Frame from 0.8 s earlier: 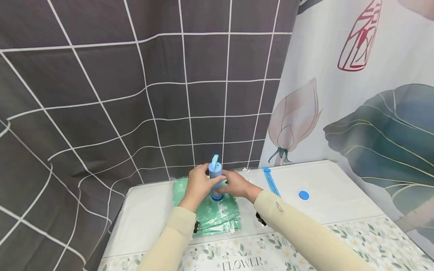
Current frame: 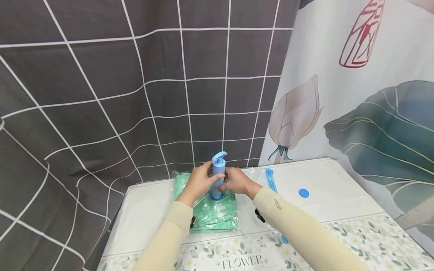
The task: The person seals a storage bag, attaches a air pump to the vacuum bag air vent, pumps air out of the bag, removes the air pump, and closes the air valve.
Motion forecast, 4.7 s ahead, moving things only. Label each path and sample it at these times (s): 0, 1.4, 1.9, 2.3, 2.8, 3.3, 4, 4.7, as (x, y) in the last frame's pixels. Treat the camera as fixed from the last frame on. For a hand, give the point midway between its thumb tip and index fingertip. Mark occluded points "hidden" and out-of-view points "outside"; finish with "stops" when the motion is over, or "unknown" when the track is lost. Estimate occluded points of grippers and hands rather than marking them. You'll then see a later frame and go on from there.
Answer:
left hand: (221, 170) (197, 215) (216, 176) (221, 170) (224, 175) (223, 179) (224, 184) (224, 185)

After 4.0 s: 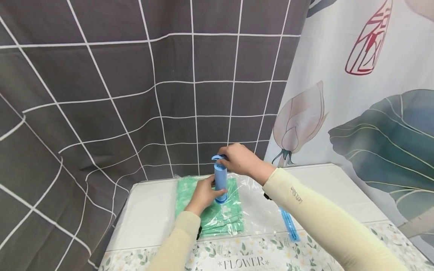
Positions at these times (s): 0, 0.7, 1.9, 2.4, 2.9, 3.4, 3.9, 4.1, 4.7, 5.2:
right hand: (220, 159) (219, 132) (221, 121) (223, 159) (223, 133) (222, 146) (223, 159) (222, 138) (222, 146) (224, 154)

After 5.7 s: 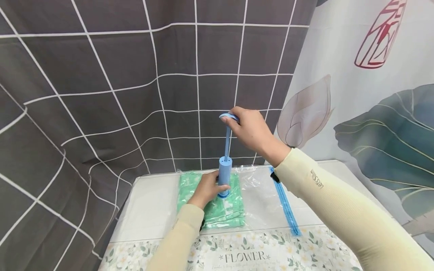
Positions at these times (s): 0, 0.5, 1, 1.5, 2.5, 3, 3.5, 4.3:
right hand: (229, 120) (226, 152) (226, 133) (227, 128) (228, 124) (225, 153) (226, 149) (226, 146)

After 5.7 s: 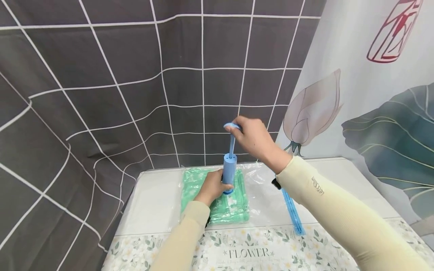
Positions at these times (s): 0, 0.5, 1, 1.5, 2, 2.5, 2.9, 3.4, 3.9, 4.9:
left hand: (234, 180) (234, 180) (234, 180) (222, 185) (198, 202) stops
right hand: (232, 129) (231, 153) (229, 158) (228, 167) stops

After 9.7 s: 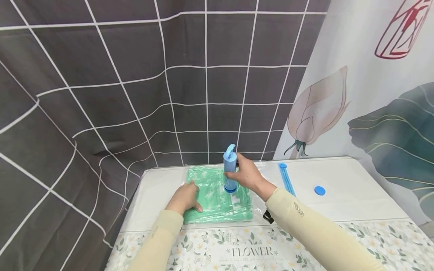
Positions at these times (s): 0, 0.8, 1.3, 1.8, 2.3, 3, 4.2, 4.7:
blue hand air pump: (231, 169) (237, 165) (255, 163) (284, 175) (310, 185) (305, 189) stops
right hand: (231, 166) (238, 164) (255, 154) (283, 162) (312, 178) (308, 185) (328, 182) (325, 191)

